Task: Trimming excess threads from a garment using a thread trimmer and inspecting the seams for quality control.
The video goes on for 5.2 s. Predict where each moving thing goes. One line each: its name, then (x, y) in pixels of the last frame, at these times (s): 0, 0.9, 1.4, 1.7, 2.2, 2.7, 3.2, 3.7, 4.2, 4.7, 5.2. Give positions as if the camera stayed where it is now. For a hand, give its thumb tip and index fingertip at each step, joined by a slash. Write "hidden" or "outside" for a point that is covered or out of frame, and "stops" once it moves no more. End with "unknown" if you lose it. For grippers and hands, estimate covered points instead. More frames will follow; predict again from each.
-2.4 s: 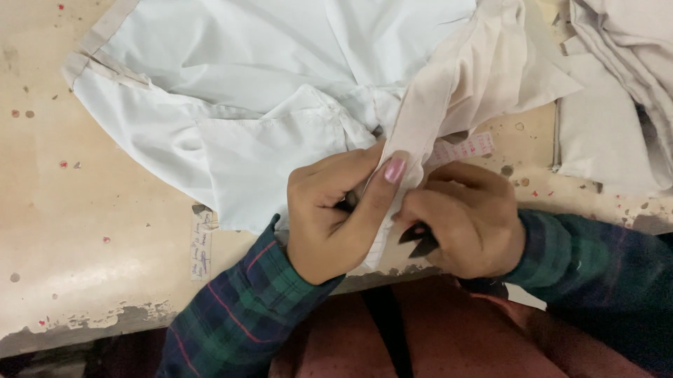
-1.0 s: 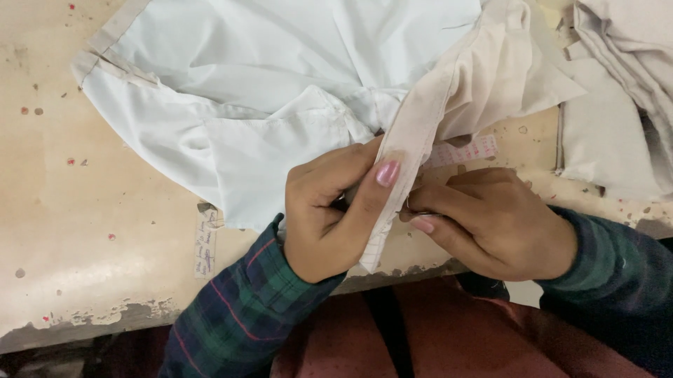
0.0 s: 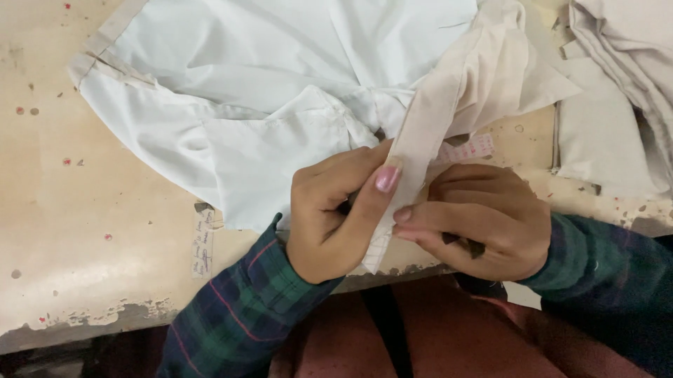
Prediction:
green thread trimmer: (463, 244) (511, 195) (470, 202) (450, 224) (588, 132) (462, 261) (402, 260) (389, 221) (386, 228) (386, 217) (385, 212)
left hand: (387, 166)/(374, 212) (388, 166)/(365, 212) (390, 168)/(375, 213) (400, 170)/(402, 208) (397, 169)/(401, 205) (378, 170)/(416, 145) (367, 155)/(398, 139) (377, 148)/(375, 104) (375, 148)/(374, 113) (360, 138)/(352, 103) (342, 131)/(336, 90)
right hand: (403, 234)/(401, 215) (471, 203)/(468, 189) (419, 197)/(424, 185) (445, 183)/(442, 210) (543, 105)/(566, 94) (427, 256)/(418, 243) (399, 271)/(381, 254) (393, 233)/(379, 217) (388, 240)/(372, 224) (392, 229)/(376, 212) (394, 223)/(382, 216)

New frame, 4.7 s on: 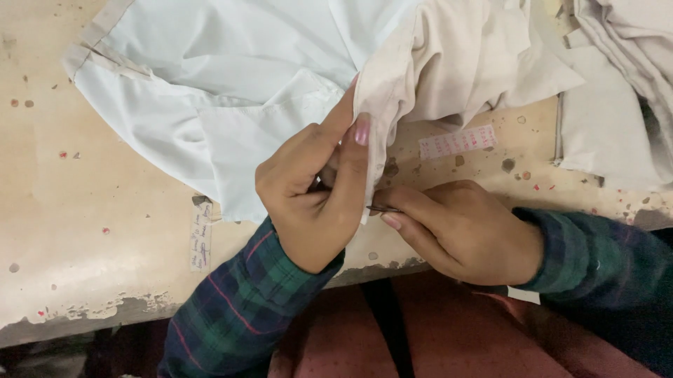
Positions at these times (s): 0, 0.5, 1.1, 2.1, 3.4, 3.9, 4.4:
cream shirt with white lining: (316, 80) (315, 78) (313, 81) (313, 84) (306, 80) (339, 125) (261, 136)
green thread trimmer: (387, 209) (387, 204) (387, 216) (384, 216) (434, 308) (555, 161) outside
left hand: (361, 127)/(353, 91) (343, 120)/(336, 78) (347, 127)/(344, 93) (348, 126)/(351, 99) (353, 122)/(349, 82) (255, 296)/(277, 302) (209, 293)/(220, 244)
right hand: (393, 222)/(377, 205) (396, 215)/(383, 208) (394, 227)/(381, 218) (396, 227)/(383, 215) (425, 317)/(403, 294) unknown

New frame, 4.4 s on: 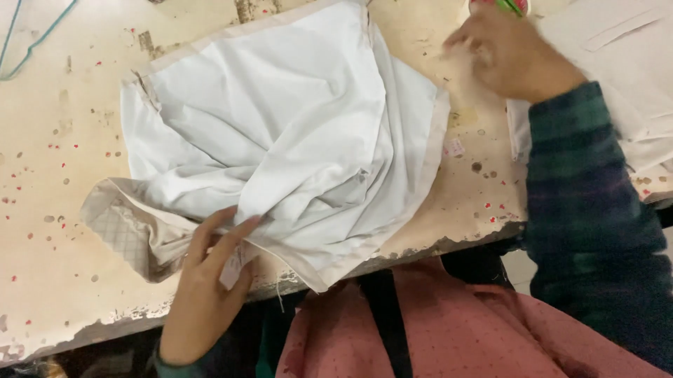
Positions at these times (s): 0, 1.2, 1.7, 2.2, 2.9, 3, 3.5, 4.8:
cream shirt with white lining: (284, 147) (298, 174) (229, 61) (261, 122) (325, 154) (326, 148) (329, 150) (327, 169)
left hand: (248, 263)/(257, 221) (164, 208)/(167, 240) (7, 66)/outside (49, 160)/(78, 173) (257, 214)/(232, 182) (250, 213)/(223, 182) (253, 215)/(226, 183) (237, 225)/(258, 211)
right hand: (488, 53)/(450, 48) (445, 170)/(444, 161) unknown

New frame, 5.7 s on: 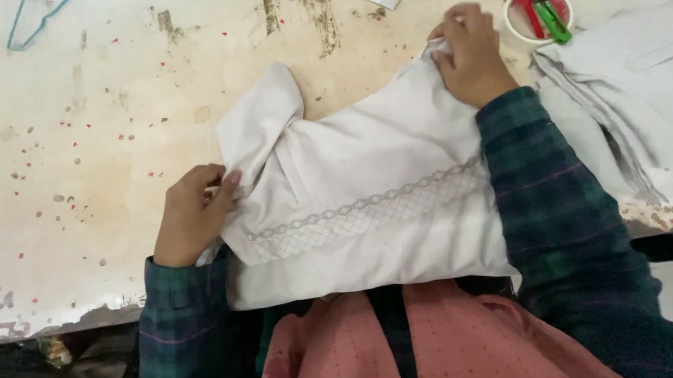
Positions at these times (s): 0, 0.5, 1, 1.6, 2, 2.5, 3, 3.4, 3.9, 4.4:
cream shirt with white lining: (363, 189) (348, 175) (345, 168) (336, 162) (342, 166) (350, 170) (354, 177) (364, 177) (353, 177) (349, 174)
left hand: (232, 173)/(225, 179) (179, 113)/(169, 98) (219, 196)/(215, 178) (233, 235)/(221, 236) (210, 242)/(211, 246) (218, 237)/(205, 245) (214, 236)/(206, 246) (212, 237)/(202, 250) (214, 235)/(201, 249) (215, 237)/(207, 249)

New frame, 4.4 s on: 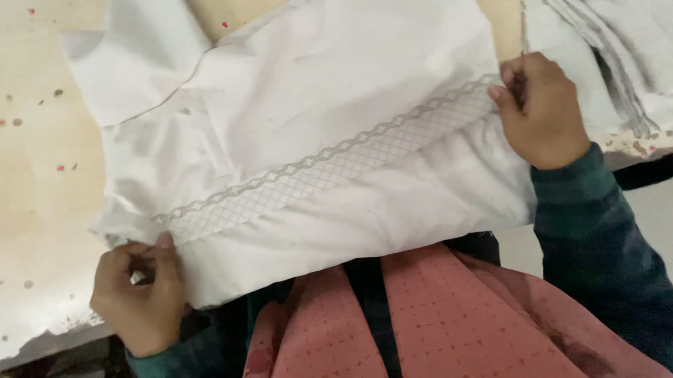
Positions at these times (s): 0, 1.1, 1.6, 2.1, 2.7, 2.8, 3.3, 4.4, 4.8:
cream shirt with white lining: (310, 142) (297, 150) (314, 187) (108, 34) (240, 91) (221, 96) (218, 99) (249, 123) (336, 92)
left hand: (162, 239)/(155, 255) (313, 246)/(302, 213) (241, 350)/(254, 353) outside (323, 200)/(289, 141) (305, 215)/(269, 152) (320, 221)/(281, 153) (32, 265)/(51, 286) (401, 235)/(416, 187)
right hand: (499, 87)/(510, 87) (213, 68)/(176, 52) (264, 116)/(249, 113) outside (361, 186)/(326, 127) (408, 110)/(393, 53) (397, 91)/(386, 32) (349, 217)/(325, 158) (455, 101)/(491, 44)

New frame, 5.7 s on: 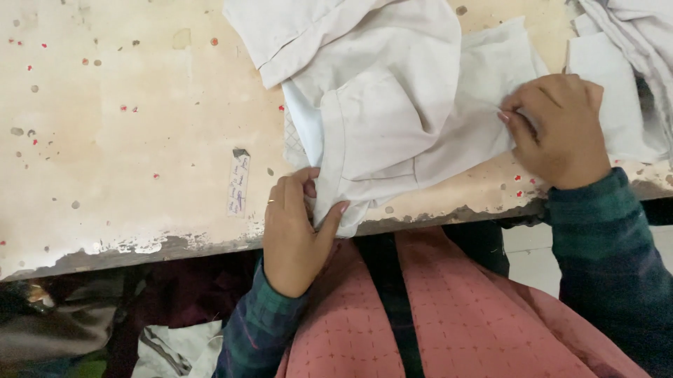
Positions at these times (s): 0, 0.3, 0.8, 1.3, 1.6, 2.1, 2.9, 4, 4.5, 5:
cream shirt with white lining: (379, 94) (376, 91) (377, 90) (377, 89) (380, 85) (381, 82) (374, 78) (376, 51) (371, 47) (365, 54)
left hand: (342, 201)/(318, 175) (352, 206)/(325, 195) (338, 202)/(333, 193) (353, 199)/(344, 155) (352, 196)/(341, 145) (356, 190)/(340, 144) (344, 158)/(353, 137) (340, 153)/(345, 159) (339, 145)/(322, 171) (341, 172)/(322, 175)
right hand: (509, 112)/(509, 110) (524, 71)/(528, 73) (397, 178)/(390, 168) (384, 160)/(383, 165) (383, 163)/(383, 157) (371, 167)/(375, 155) (369, 38)/(368, 40) (354, 136)/(355, 142) (354, 136)/(346, 142) (389, 142)/(378, 125)

